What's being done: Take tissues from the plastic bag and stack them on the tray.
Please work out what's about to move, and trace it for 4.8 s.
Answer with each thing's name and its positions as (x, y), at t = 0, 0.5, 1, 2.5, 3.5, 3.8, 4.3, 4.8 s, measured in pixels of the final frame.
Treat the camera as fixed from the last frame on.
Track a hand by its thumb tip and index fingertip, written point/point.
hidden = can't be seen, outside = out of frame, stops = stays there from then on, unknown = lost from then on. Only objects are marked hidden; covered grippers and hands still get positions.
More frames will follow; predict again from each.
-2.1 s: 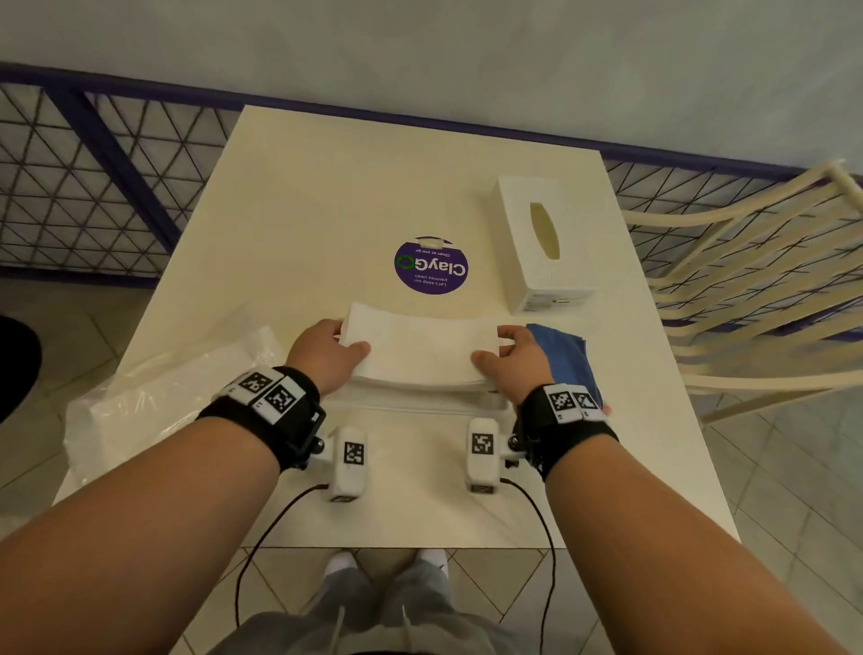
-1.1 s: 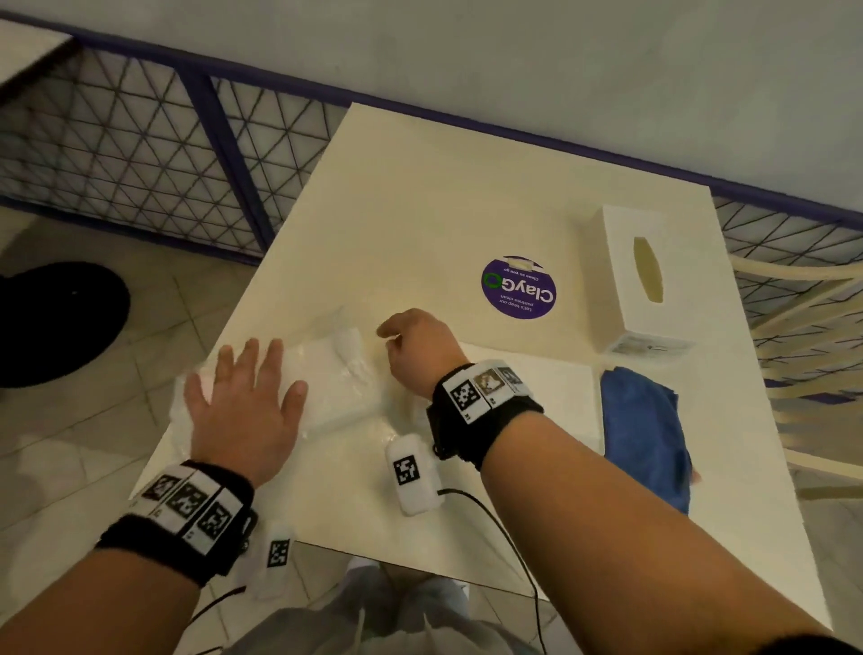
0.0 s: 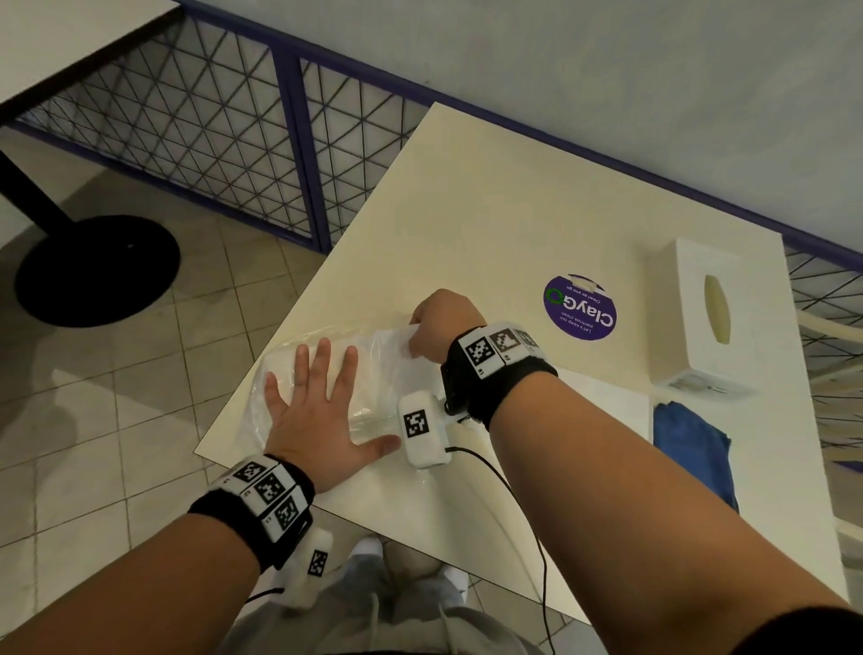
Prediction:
clear plastic bag: (334, 385) (337, 390) (345, 365) (356, 382) (356, 382) (360, 364) (331, 376) (335, 369)
folded white tissues: (378, 367) (380, 371) (488, 306) (640, 481) (622, 408) stops
folded white tissues: hidden hidden hidden (376, 399) (376, 399) (376, 399) (340, 375) (374, 334)
left hand: (400, 436)/(349, 346) (400, 448)/(348, 349) (382, 390)/(334, 326) (514, 429)/(499, 398) (444, 361)/(433, 324) (356, 372)/(326, 337) (356, 401)/(328, 347) (385, 428)/(340, 347)
right hand: (412, 347)/(419, 337) (405, 363)/(420, 351) (511, 263)/(523, 264) (626, 481)/(638, 464) (585, 368)/(587, 350) (453, 342)/(435, 332) (375, 350)/(388, 333) (396, 298)/(410, 285)

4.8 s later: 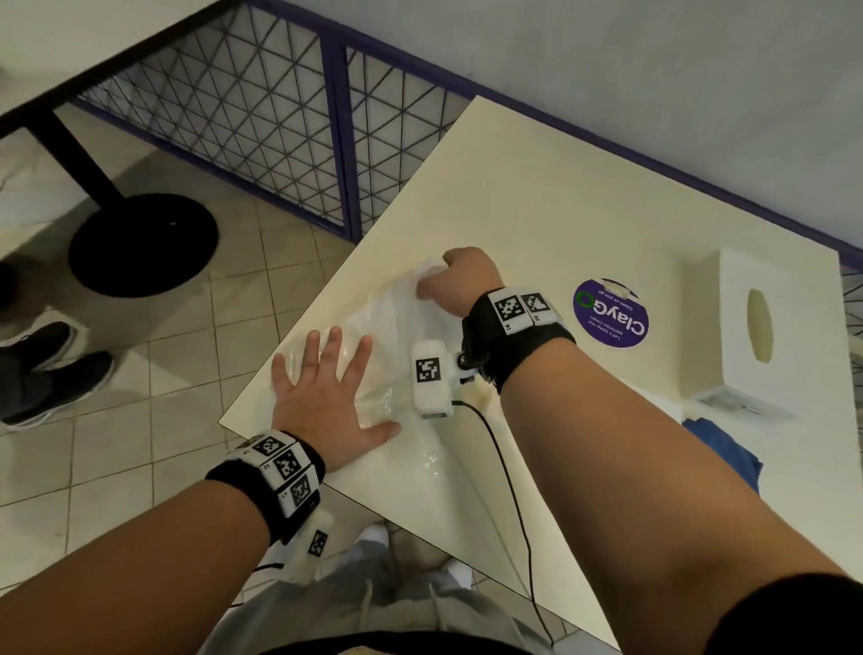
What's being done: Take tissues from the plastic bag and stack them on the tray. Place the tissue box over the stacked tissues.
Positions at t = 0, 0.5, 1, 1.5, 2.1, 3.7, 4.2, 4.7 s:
clear plastic bag: (357, 354) (407, 307) (480, 330) stops
white tissue box cover: (746, 335) (746, 335) (746, 335) (746, 335) (746, 335) hidden hidden (600, 404)
folded white tissues: (398, 321) (598, 287) (674, 443) (640, 488) (660, 449) (629, 404) stops
left hand: (402, 417)/(363, 333) (420, 363)/(376, 309) (526, 378)/(504, 370) (524, 438)/(528, 426) (550, 396)/(546, 378) unknown
right hand: (422, 289)/(437, 277) (623, 224)/(618, 218) (687, 388)/(717, 379) (637, 512)/(660, 500) (687, 464)/(707, 440) unknown

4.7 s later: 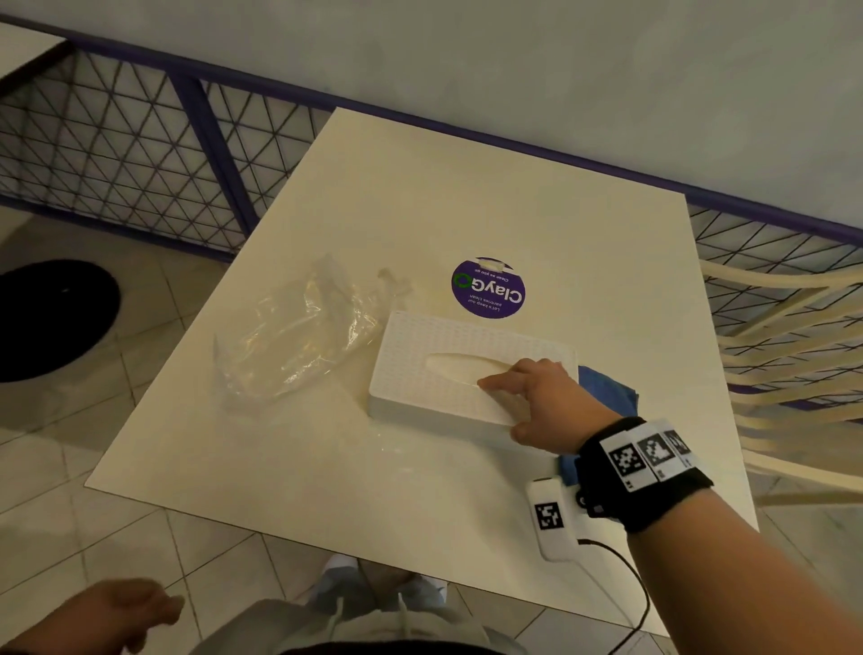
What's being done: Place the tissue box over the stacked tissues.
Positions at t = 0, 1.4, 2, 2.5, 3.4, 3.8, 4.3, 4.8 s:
left hand: (183, 616)/(156, 646) (386, 341)/(376, 348) (398, 334)/(388, 344) (399, 340)/(401, 302) (447, 366)/(443, 318) (446, 373)/(439, 326) stops
right hand: (513, 424)/(477, 376) (569, 380)/(560, 389) (578, 382)/(564, 394) (564, 378)/(577, 340) (471, 368)/(488, 370) (458, 363)/(487, 360) (462, 364)/(463, 359) (464, 366)/(460, 357)

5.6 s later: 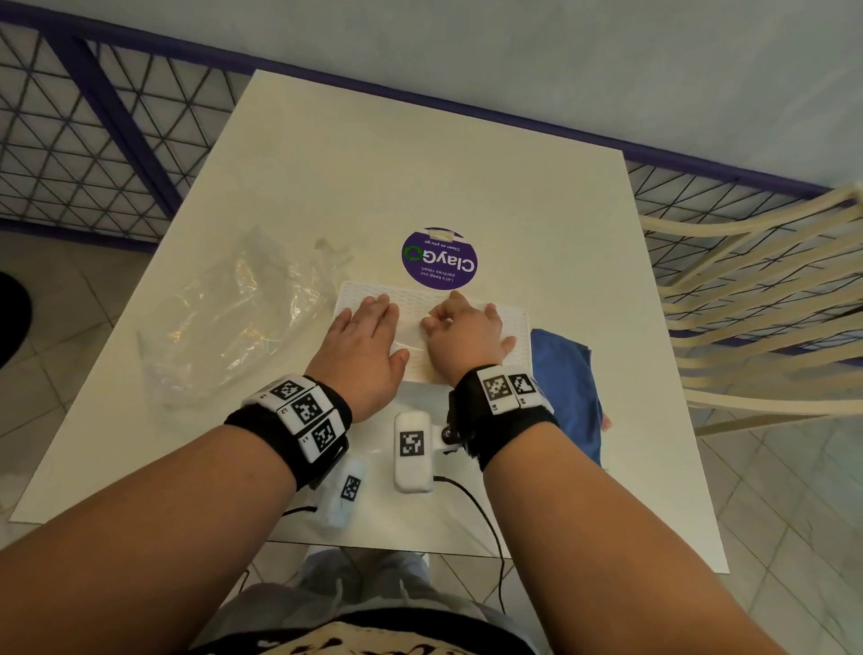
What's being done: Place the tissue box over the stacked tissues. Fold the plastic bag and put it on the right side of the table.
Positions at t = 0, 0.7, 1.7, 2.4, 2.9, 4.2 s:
clear plastic bag: (236, 317) (236, 317) (236, 317) (216, 350) (295, 310) (419, 351)
white tissue box cover: (431, 335) (430, 339) (441, 281) stops
folded white tissues: (418, 328) (429, 328) (444, 264) stops
left hand: (404, 346)/(392, 300) (380, 329)/(370, 290) (358, 318)/(380, 277) (183, 324)/(153, 336) (270, 314)/(262, 305) (332, 294)/(363, 315)
right hand: (432, 321)/(431, 322) (482, 306)/(472, 292) (491, 314)/(508, 290) (253, 337)/(279, 353) (364, 282)/(357, 281) (496, 330)/(475, 320)

